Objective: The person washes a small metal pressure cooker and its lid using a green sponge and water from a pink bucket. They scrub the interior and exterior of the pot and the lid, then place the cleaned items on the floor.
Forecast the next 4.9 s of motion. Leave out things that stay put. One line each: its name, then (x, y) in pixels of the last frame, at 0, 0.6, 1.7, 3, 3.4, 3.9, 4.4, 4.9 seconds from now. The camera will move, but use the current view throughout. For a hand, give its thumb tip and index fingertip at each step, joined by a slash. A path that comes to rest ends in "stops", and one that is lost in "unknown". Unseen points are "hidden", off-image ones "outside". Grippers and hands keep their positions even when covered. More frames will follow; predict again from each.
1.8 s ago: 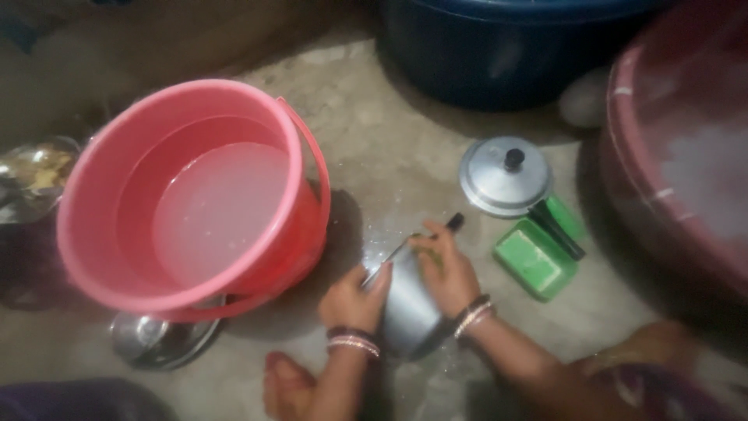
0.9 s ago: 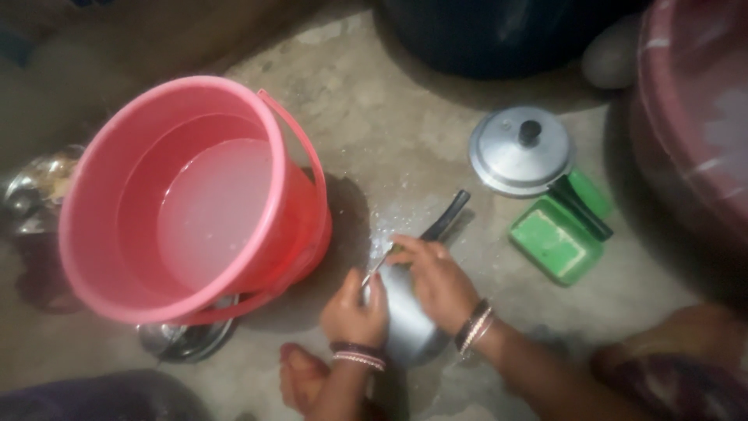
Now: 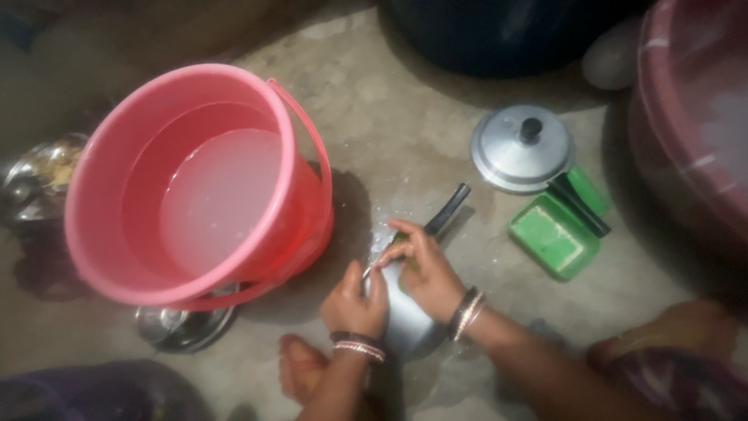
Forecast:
green scrubbing sponge: (406, 248) (419, 257) (426, 246) (425, 247) (406, 247) (408, 284) (412, 315) (420, 276)
left hand: (375, 269)/(366, 280) (376, 271)/(368, 275) (381, 269)/(371, 268) (378, 271)/(369, 276) (374, 267)/(369, 270) (375, 277)/(363, 280) (391, 258)/(376, 265) (376, 240)/(380, 259)
right hand: (408, 271)/(397, 222) (395, 253)/(408, 224) (410, 246)/(430, 208) (413, 247)/(420, 225) (420, 279)/(408, 263) (411, 320)/(397, 298) (422, 342)/(394, 333) (404, 272)/(402, 233)

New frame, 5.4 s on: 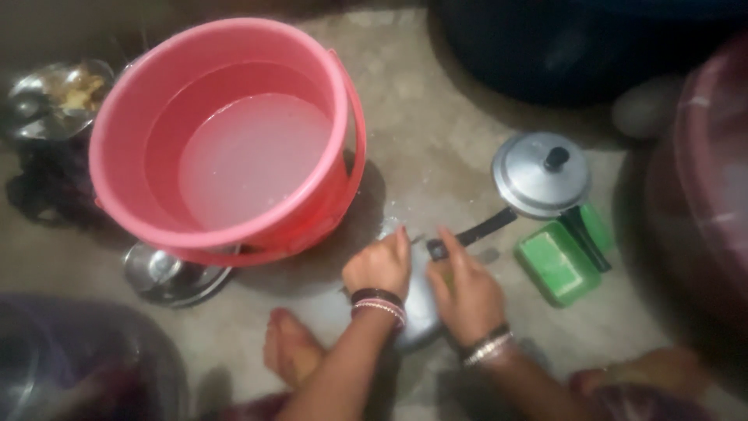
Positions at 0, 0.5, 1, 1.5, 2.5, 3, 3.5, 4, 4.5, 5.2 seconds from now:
small metal pressure cooker pot with black handle: (414, 294) (411, 294) (409, 295) (418, 292) (422, 295) (418, 293) (410, 298) (415, 305) (406, 316) (394, 310)
green scrubbing sponge: (446, 278) (450, 273) (422, 261) (447, 241) (445, 241) (481, 303) (463, 303) (452, 318) (478, 281) (424, 268)
left hand: (403, 228)/(399, 247) (401, 232)/(395, 253) (404, 235)/(398, 258) (415, 231)/(406, 253) (418, 230)/(412, 251) (425, 237)/(404, 256) (412, 260)/(396, 253) (418, 260)/(398, 256) (396, 267)/(397, 268) (397, 252)/(391, 256)
right hand: (429, 268)/(444, 224) (456, 280)/(448, 248) (428, 253)/(423, 244) (455, 220)/(453, 220) (442, 246)/(440, 218) (472, 308)/(476, 279) (452, 312)/(459, 287) (445, 325)/(449, 302) (480, 275)/(482, 244) (429, 277)/(422, 249)

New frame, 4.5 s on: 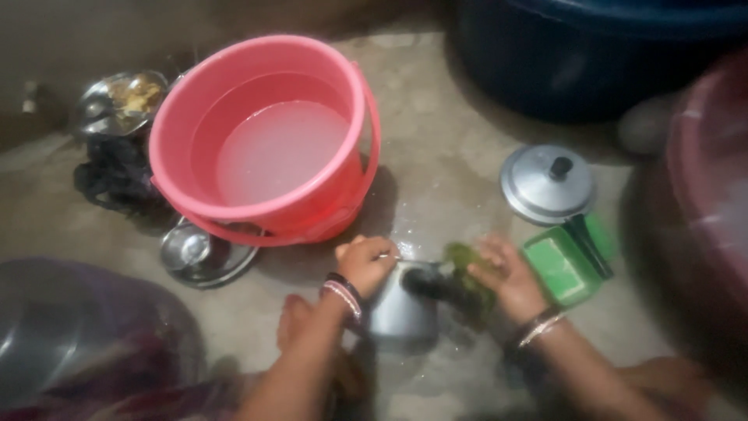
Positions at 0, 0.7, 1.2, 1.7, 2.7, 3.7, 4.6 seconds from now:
small metal pressure cooker pot with black handle: (401, 302) (390, 295) (393, 298) (400, 297) (391, 295) (395, 287) (401, 301)
green scrubbing sponge: (470, 275) (418, 257) (406, 260) (415, 263) (458, 328) (443, 273) (418, 259)
left hand: (394, 257)/(396, 259) (395, 243)/(390, 247) (391, 245)/(388, 244) (398, 244)/(393, 255) (347, 241)/(350, 260) (335, 244)/(349, 262) (377, 242)/(372, 264)
right hand: (471, 269)/(475, 241) (422, 265)/(417, 240) (424, 272)/(404, 261) (433, 270)/(415, 266) (459, 302)/(451, 296) (442, 278)/(434, 260) (410, 253)/(415, 245)

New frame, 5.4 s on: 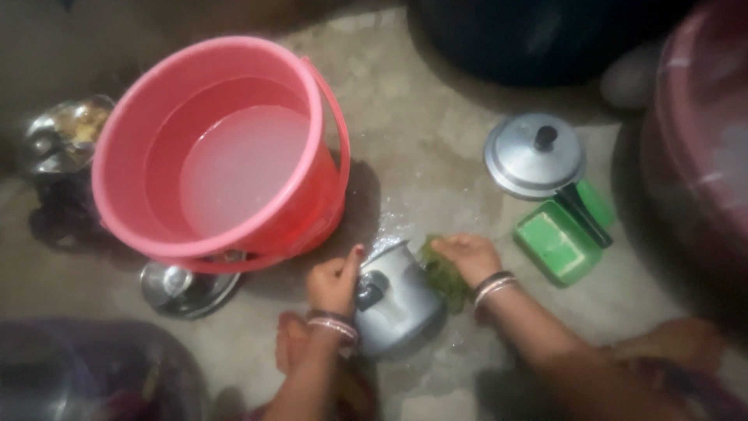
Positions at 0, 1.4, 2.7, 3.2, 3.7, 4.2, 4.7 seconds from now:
small metal pressure cooker pot with black handle: (392, 301) (418, 276) (443, 319) (454, 321) (450, 327) (451, 328) (449, 320)
green scrubbing sponge: (444, 271) (412, 219) (424, 258) (451, 248) (429, 274) (439, 269) (417, 265)
left hand: (358, 251)/(356, 278) (351, 238)/(361, 245) (396, 240)/(399, 266) (404, 243)/(406, 256) (405, 244)/(405, 267) (412, 252)/(407, 262) (403, 246)/(406, 261)
right hand: (435, 243)/(438, 245) (420, 227)/(420, 220) (418, 271)/(429, 265) (439, 260)/(441, 252) (430, 279)/(424, 274) (442, 277)/(437, 273) (432, 283)/(422, 274)

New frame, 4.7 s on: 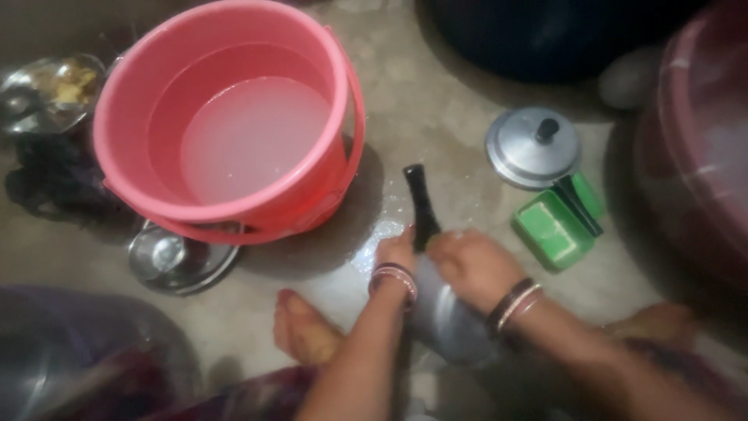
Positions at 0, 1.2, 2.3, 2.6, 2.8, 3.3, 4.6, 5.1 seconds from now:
small metal pressure cooker pot with black handle: (452, 304) (466, 312) (461, 313) (457, 309) (460, 314) (460, 317) stops
green scrubbing sponge: (435, 244) (435, 188) (467, 241) (464, 254) (462, 257) (466, 257) stops
left hand: (410, 229)/(410, 246) (420, 234)/(421, 242) (424, 231)/(424, 239) (430, 228)/(423, 247) stops
right hand: (450, 262)/(438, 254) (439, 195)/(437, 185) (461, 247)/(461, 234) (469, 261)/(466, 254) (470, 267)/(462, 257) (474, 270)/(469, 258) (478, 257)/(463, 250) (481, 258)/(464, 249)

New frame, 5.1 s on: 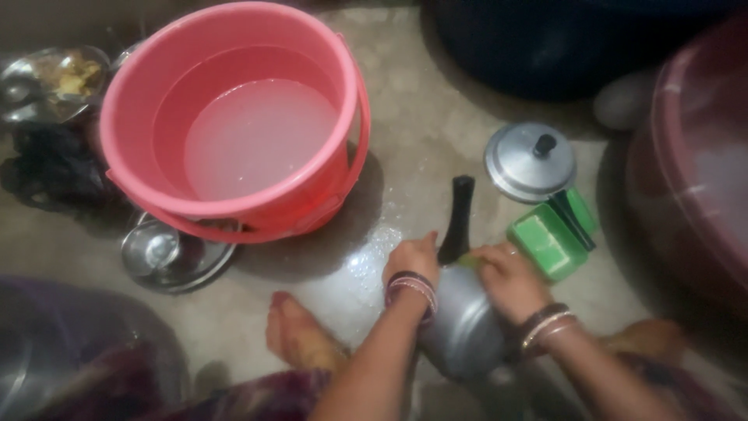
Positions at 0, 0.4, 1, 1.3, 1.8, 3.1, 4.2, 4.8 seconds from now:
small metal pressure cooker pot with black handle: (464, 318) (465, 319) (442, 277) (416, 254) (437, 276) (448, 264) (458, 270) (467, 266)
green scrubbing sponge: (472, 261) (473, 263) (520, 286) (507, 262) (507, 246) (476, 211) (444, 258) (455, 236)
left hand: (434, 232)/(428, 251) (434, 232)/(430, 251) (425, 202)/(415, 220) (375, 202)/(373, 199) (378, 217)/(383, 234) (419, 211)/(408, 221) (424, 216)/(410, 227) (432, 215)/(418, 223)
right hand: (482, 262)/(465, 252) (482, 262)/(464, 255) (535, 247)/(522, 246) (539, 233)/(525, 224) (537, 227)/(524, 211) (474, 248)/(469, 221) (441, 289)/(446, 249) (451, 270)/(450, 233)

